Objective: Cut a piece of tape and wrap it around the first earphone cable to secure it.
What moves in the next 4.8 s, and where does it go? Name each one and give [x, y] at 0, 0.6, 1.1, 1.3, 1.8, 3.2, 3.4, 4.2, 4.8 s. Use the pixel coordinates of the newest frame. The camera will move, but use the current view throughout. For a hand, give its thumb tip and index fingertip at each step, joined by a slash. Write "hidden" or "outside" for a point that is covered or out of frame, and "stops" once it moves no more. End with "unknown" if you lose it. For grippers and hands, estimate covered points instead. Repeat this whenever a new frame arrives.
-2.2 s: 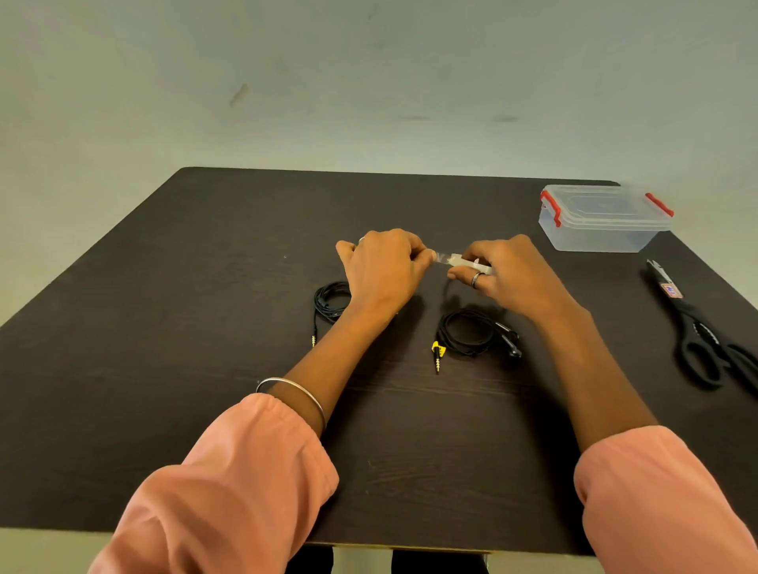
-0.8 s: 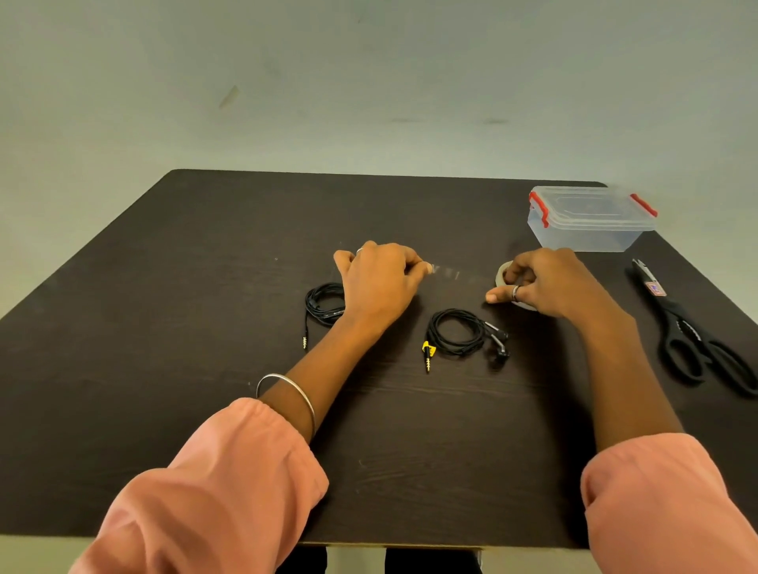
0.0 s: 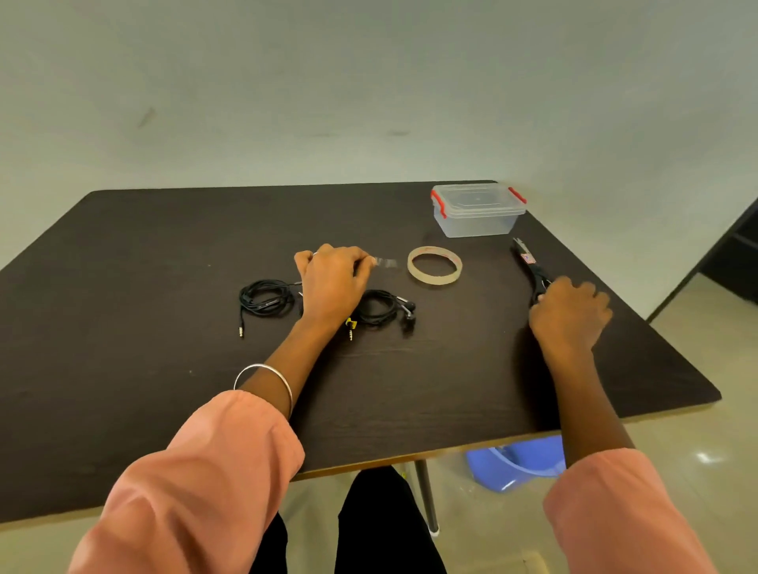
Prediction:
black-handled scissors: [541, 281] [507, 244] [432, 253] [429, 251] [415, 249] [409, 246] [409, 241] [423, 252] [410, 217]
piece of clear tape: hidden hidden hidden hidden hidden hidden [353, 249] [396, 260] [395, 260]
left hand: [368, 253]/[370, 259] [357, 251]/[359, 260] [342, 243]/[339, 244] [342, 243]/[341, 244] [344, 243]/[341, 243] [343, 241]/[342, 242] [338, 241]/[339, 243] [392, 278]/[398, 284] [399, 278]/[403, 289]
right hand: [544, 300]/[564, 294] [506, 270]/[532, 234] [455, 309]/[447, 223] [455, 296]/[438, 213] [444, 261]/[428, 216] [441, 258]/[435, 235] [446, 252]/[441, 233] [423, 273]/[436, 245] [417, 238]/[432, 219]

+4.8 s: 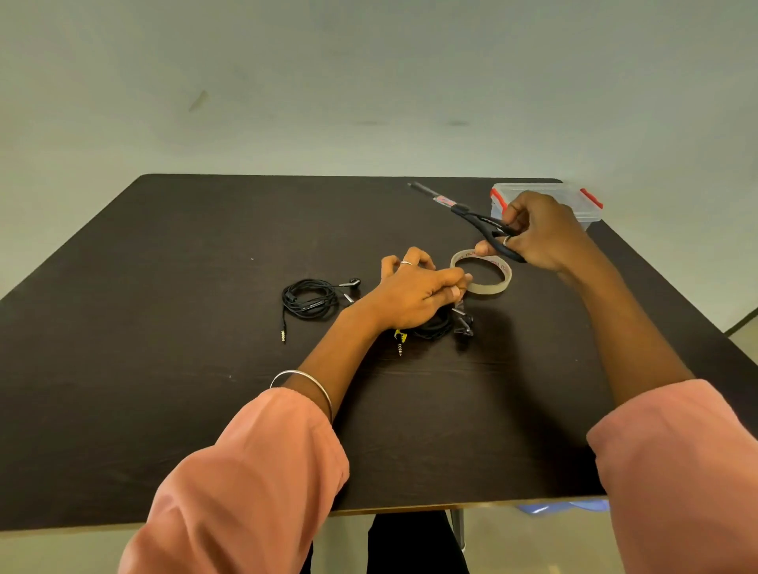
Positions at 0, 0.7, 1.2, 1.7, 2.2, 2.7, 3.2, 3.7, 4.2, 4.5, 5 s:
black-handled scissors: [474, 220] [576, 302] [582, 310] stops
coiled black earphones with yellow tag: [435, 324] [435, 324] [435, 324] [435, 324] [435, 324] [435, 324] [435, 324] [429, 322] [413, 292] [413, 281] [404, 272]
piece of clear tape: [454, 268] [452, 269] [452, 273] [428, 264] [377, 253] [383, 261] [424, 240] [422, 222] [409, 227] [408, 216] [405, 232]
left hand: [455, 287]/[461, 301] [441, 261]/[451, 271] [444, 265]/[449, 272] [424, 250]/[431, 261] [383, 243]/[365, 251] [383, 244]/[365, 249] [396, 255]/[378, 214] [418, 296]/[412, 292] [405, 268]/[407, 263] [401, 262]/[405, 254] [389, 253]/[393, 246]
right hand: [479, 244]/[499, 223] [578, 325]/[596, 313] [449, 327]/[450, 288] [458, 335]/[459, 309] [373, 249]/[385, 234] [387, 267]/[388, 244] [434, 253]/[430, 236] [432, 260]/[437, 223] [419, 277]/[429, 201] [420, 262]/[438, 195] [409, 243]/[411, 225]

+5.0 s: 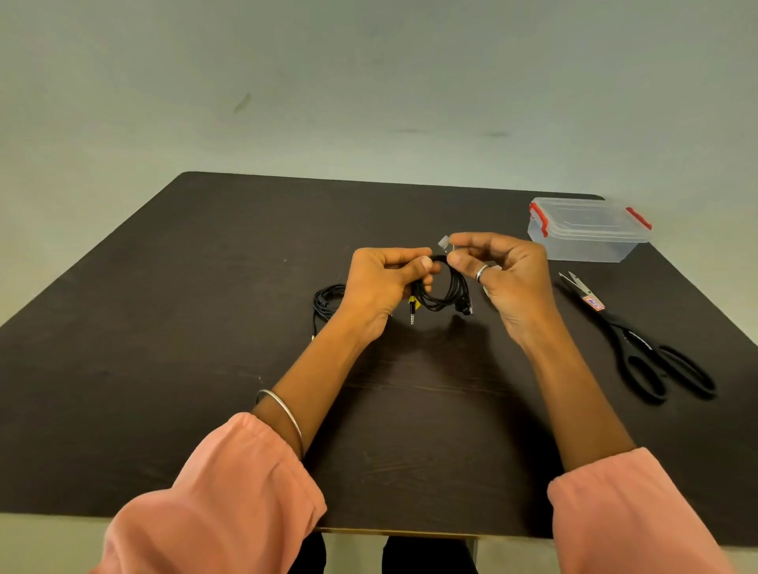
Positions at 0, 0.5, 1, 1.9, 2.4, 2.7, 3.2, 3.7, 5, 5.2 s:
coiled black earphones with yellow tag: [442, 285] [442, 293] [444, 300] [452, 305] [455, 298] [454, 298] [435, 277] [430, 283] [434, 296] [437, 300]
piece of clear tape: [445, 244] [442, 264] [448, 270] [456, 281] [460, 271] [463, 264] [437, 261] [425, 259] [442, 270] [443, 275]
left hand: [426, 264]/[429, 257] [430, 266]/[438, 257] [438, 276]/[440, 264] [449, 275]/[458, 250] [452, 280]/[464, 256] [452, 262]/[464, 237] [426, 245]/[426, 231] [420, 254]/[425, 249] [433, 273]/[438, 260] [435, 281]/[441, 265]
right hand: [449, 255]/[451, 237] [440, 269]/[448, 261] [446, 270]/[453, 263] [465, 276]/[460, 225] [470, 277]/[466, 230] [460, 278]/[453, 243] [463, 263]/[465, 234] [444, 288]/[433, 236] [451, 260]/[441, 262] [447, 266]/[443, 263]

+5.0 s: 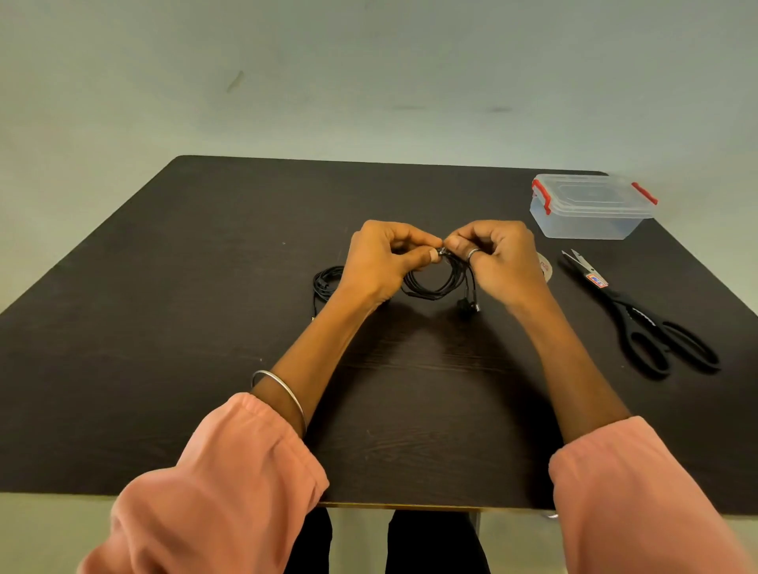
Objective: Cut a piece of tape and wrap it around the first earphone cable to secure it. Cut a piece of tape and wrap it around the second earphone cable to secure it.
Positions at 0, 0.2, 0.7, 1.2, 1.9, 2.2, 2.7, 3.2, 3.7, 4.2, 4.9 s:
roll of clear tape: [539, 267] [539, 267] [539, 267] [539, 267] [539, 267] [539, 267] [539, 267] [539, 267] [539, 267] [516, 267] [511, 265]
coiled black earphones with yellow tag: [435, 276] [437, 279] [442, 266] [435, 263] [462, 323] [461, 322] [451, 318] stops
piece of clear tape: [443, 251] [444, 256] [451, 240] [438, 242] hidden hidden hidden hidden hidden [444, 299] [444, 299]
left hand: [434, 253]/[439, 240] [436, 262]/[442, 246] [439, 249]/[437, 229] [433, 245]/[424, 232] [448, 299]/[445, 299] [449, 296]/[441, 281] [325, 243]/[322, 243] [326, 270]/[328, 264] [327, 271]/[327, 267] [454, 246]/[454, 235] [450, 261]/[448, 264]
right hand: [452, 240]/[442, 242] [448, 246]/[444, 243] [479, 228]/[474, 218] [442, 250]/[442, 246] [453, 292]/[458, 308] [454, 300]/[455, 298] [432, 232]/[435, 253] [374, 285]/[368, 270] [372, 272]/[369, 271] [496, 261]/[505, 257] [487, 273]/[495, 275]

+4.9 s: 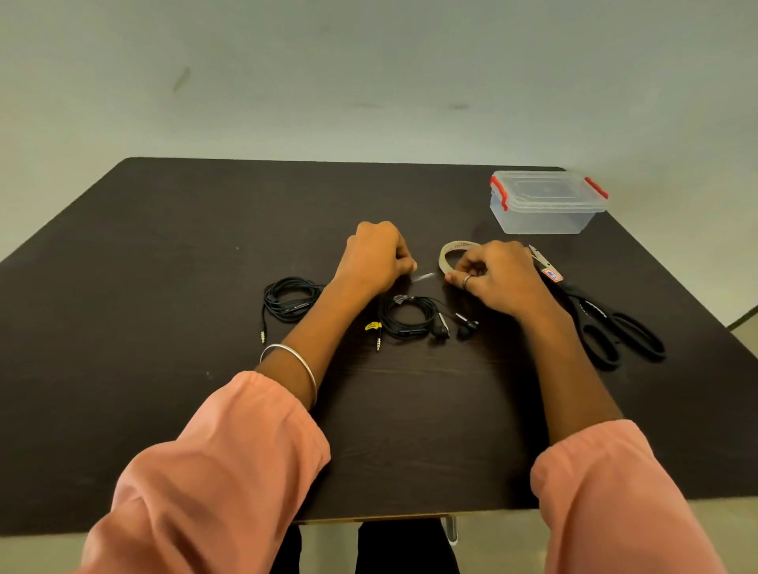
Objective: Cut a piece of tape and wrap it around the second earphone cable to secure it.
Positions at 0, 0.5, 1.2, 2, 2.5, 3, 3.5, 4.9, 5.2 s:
black-handled scissors: [585, 309] [585, 309] [578, 301] [526, 276] [475, 266] [466, 255] [469, 257] [515, 232] [543, 270]
piece of clear tape: hidden hidden hidden hidden hidden hidden hidden [414, 235] [403, 220]
left hand: [408, 260]/[407, 262] [397, 264]/[396, 266] [384, 263]/[393, 262] [388, 263]/[395, 254] [385, 261]/[397, 250] [387, 263]/[397, 249] [387, 264]/[390, 251] [418, 284]/[443, 272] [410, 277]/[406, 234]
right hand: [444, 270]/[453, 272] [435, 278]/[450, 280] [586, 322]/[599, 314] [528, 337]/[558, 269] [508, 291]/[501, 226] [521, 248]/[494, 211] [510, 272]/[510, 223] [498, 240]/[535, 225] [535, 297]/[587, 275]

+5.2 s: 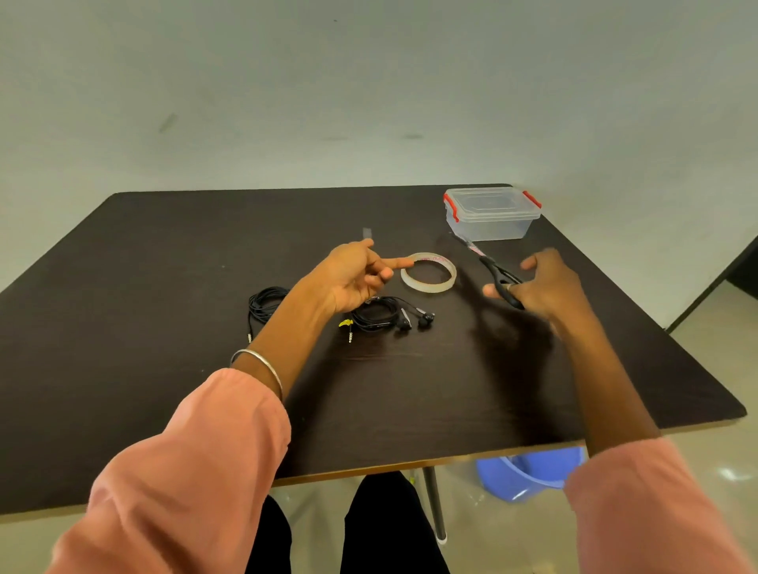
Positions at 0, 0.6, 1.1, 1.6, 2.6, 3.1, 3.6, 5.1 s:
black-handled scissors: [494, 271] [535, 300] stops
coiled plain black earphones: [269, 304] [269, 304] [269, 304] [269, 304] [274, 280] [275, 283] [278, 290] [285, 278]
piece of clear tape: [367, 233] [342, 235] [303, 236] [278, 237] [279, 250] [281, 252] [286, 263] [290, 269]
left hand: [376, 280]/[372, 245] [325, 287]/[345, 252] [282, 278]/[306, 253] [267, 282]/[265, 273] [269, 266]/[273, 266] [272, 264]/[281, 258] [282, 269]/[276, 240] [284, 267]/[286, 285]
right hand: [479, 289]/[521, 269] [421, 251]/[426, 250] [305, 235]/[319, 216] [284, 264]/[296, 208] [283, 265]/[310, 198] [284, 260]/[302, 202] [285, 266]/[302, 201] [300, 269]/[283, 239]

